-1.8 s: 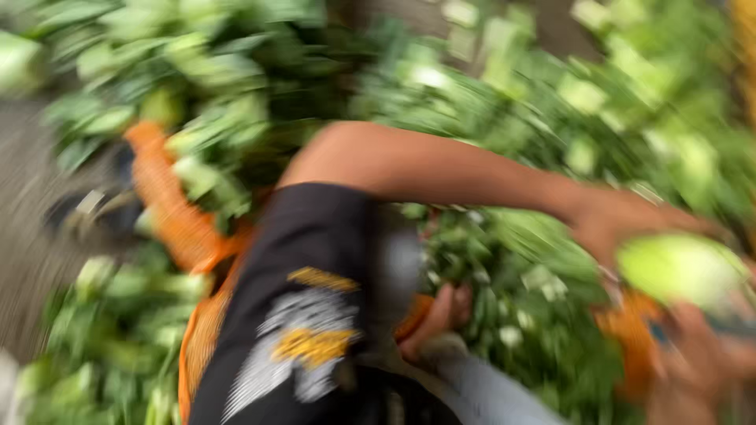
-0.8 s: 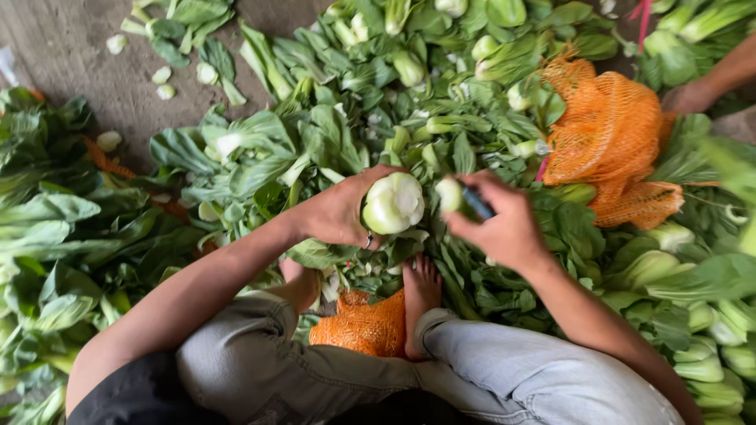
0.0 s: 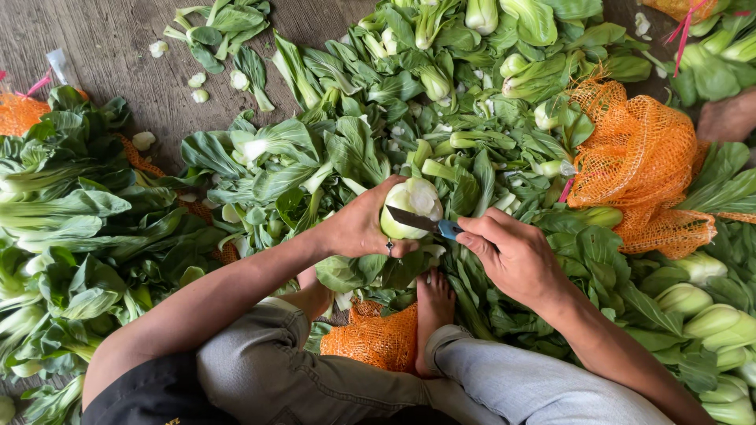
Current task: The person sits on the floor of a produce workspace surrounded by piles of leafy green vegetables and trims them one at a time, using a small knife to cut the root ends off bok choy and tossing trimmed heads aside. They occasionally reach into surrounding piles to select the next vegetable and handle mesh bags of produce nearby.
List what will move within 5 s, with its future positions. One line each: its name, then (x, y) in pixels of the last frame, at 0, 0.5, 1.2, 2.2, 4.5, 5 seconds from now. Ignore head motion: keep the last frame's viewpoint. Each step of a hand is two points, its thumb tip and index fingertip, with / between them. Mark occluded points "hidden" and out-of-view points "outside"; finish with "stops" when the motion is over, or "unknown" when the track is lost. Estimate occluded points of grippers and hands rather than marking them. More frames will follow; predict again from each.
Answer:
blue-handled knife: (435, 227) (518, 162) (498, 188) (594, 255) hidden hidden
large bok choy head: (410, 209) (402, 209) (459, 207) hidden hidden hidden
left hand: (410, 252)/(416, 183) (401, 256)/(413, 184) (410, 255)/(415, 163) (375, 240)/(369, 205) unknown
right hand: (460, 237)/(463, 223) (525, 172)/(528, 172) (451, 223)/(476, 190) (591, 274)/(597, 255) unknown

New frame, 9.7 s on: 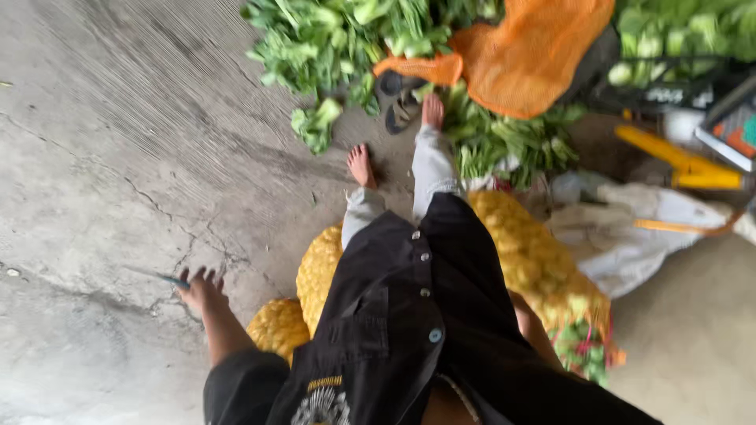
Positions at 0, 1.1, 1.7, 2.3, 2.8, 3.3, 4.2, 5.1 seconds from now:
blue-handled knife: (171, 280) (298, 345) (243, 288) (155, 174) (466, 48) (671, 26) (579, 209) outside
left hand: (197, 261)/(178, 255) (316, 327)/(308, 321) (253, 289)/(251, 273) (185, 183)/(182, 165) (477, 30)/(474, 31) outside outside outside
right hand: (495, 280)/(491, 274) (488, 194)/(488, 194) (513, 242)/(509, 242) (511, 204)/(510, 199) (540, 37)/(514, 37) (680, 15)/(655, 6) (552, 158)/(544, 170) outside

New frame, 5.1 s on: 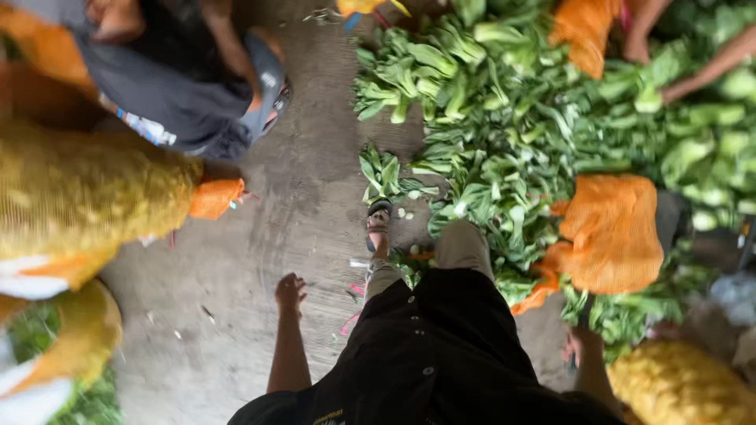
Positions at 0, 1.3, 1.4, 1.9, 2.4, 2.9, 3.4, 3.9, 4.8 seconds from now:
blue-handled knife: (585, 314) (414, 216) (436, 221) (465, 171) (461, 163) (455, 144) (470, 162) (439, 150) (464, 167)
bok choy head: hidden hidden hidden (421, 120) (442, 158) (438, 143) (433, 142) (431, 133) (419, 156)
left hand: (297, 264)/(300, 264) (389, 120)/(397, 110) (388, 114)/(399, 100) (416, 132)/(428, 106) (436, 170)/(455, 152) (432, 154)/(449, 136) (421, 150)/(441, 144) (427, 147)/(439, 131) (413, 169)/(426, 153)
right hand: (554, 308)/(558, 320) (425, 211)/(416, 207) (442, 215)/(435, 215) (457, 176)/(448, 179) (442, 163)/(452, 159) (440, 150)/(451, 145) (458, 167)/(464, 162) (439, 157)/(448, 151) (452, 171)/(454, 166)

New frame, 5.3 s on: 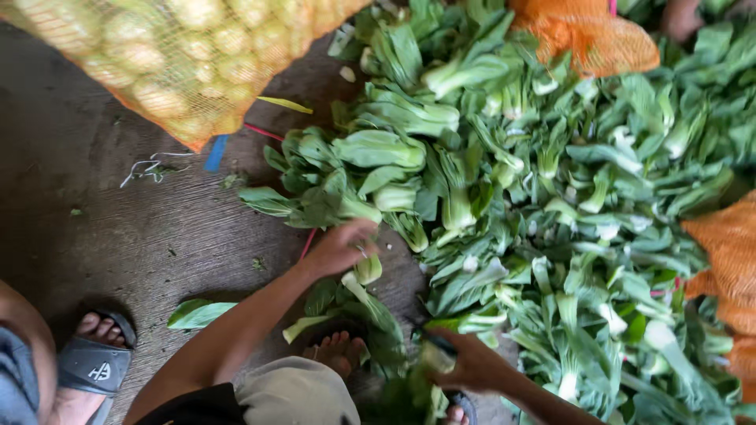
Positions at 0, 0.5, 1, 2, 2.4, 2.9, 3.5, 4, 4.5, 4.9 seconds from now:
blue-handled knife: (439, 342) (456, 281) (470, 227) (397, 271) (400, 269) (412, 274) (430, 278) (372, 273) (403, 288) (409, 283)
bok choy head: (348, 208) (348, 208) (357, 226) (374, 245) (386, 248) (385, 256) (395, 268) (335, 283) (367, 285) (370, 275)
left hand: (374, 255)/(377, 237) (383, 231)/(387, 219) (343, 247)/(349, 241) (375, 269)/(381, 230) (382, 272)/(373, 232) (384, 280)/(378, 249) (385, 294)/(390, 255) (340, 300)/(339, 269) (349, 293)/(366, 274) (372, 299)/(366, 252)
right hand: (432, 370)/(431, 324) (513, 36)/(546, 9) (470, 233)/(456, 237) (404, 276)/(414, 258) (404, 280)/(414, 252) (408, 283)/(414, 253) (406, 299)/(417, 266) (354, 305)/(363, 277) (381, 308)/(381, 297) (396, 293)/(397, 278)

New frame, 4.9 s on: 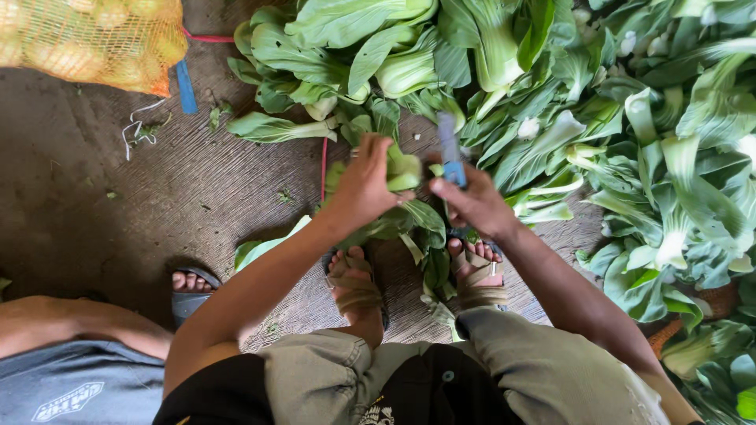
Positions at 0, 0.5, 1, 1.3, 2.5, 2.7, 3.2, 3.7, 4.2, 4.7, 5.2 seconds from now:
blue-handled knife: (452, 165) (590, 115) (577, 130) (446, 177) (465, 176) (469, 183) (432, 194) (449, 195) (485, 179) (562, 151) (505, 161)
bok choy head: (399, 172) (507, 114) hidden hidden hidden hidden hidden hidden hidden hidden hidden
small bok choy head: (319, 104) (345, 111) (373, 119) (401, 169) (424, 222) (419, 197) (412, 182) (415, 194) (401, 188) (478, 165) hidden
small bok choy head: hidden hidden hidden (317, 92) (317, 92) (317, 92) (317, 92) (317, 92) (317, 92) (317, 92) (334, 102)
left hand: (412, 194)/(391, 142) (364, 97)/(375, 75) (373, 134)/(373, 97) (412, 188)/(418, 143) (422, 235)/(423, 201) (423, 214)/(422, 177) (417, 202)/(401, 168) (414, 218)/(410, 170) (396, 206)/(406, 172) (380, 162)/(387, 140) (334, 120)/(338, 85)
right hand: (437, 183)/(438, 161) (560, 135)/(550, 129) (607, 147)/(547, 147) (461, 180)/(464, 171) (472, 164)/(470, 164) (488, 175)/(466, 174) (445, 199)/(447, 173) (431, 218)/(436, 186) (458, 190)/(464, 183) (528, 165)/(524, 169) (532, 153)/(490, 161)

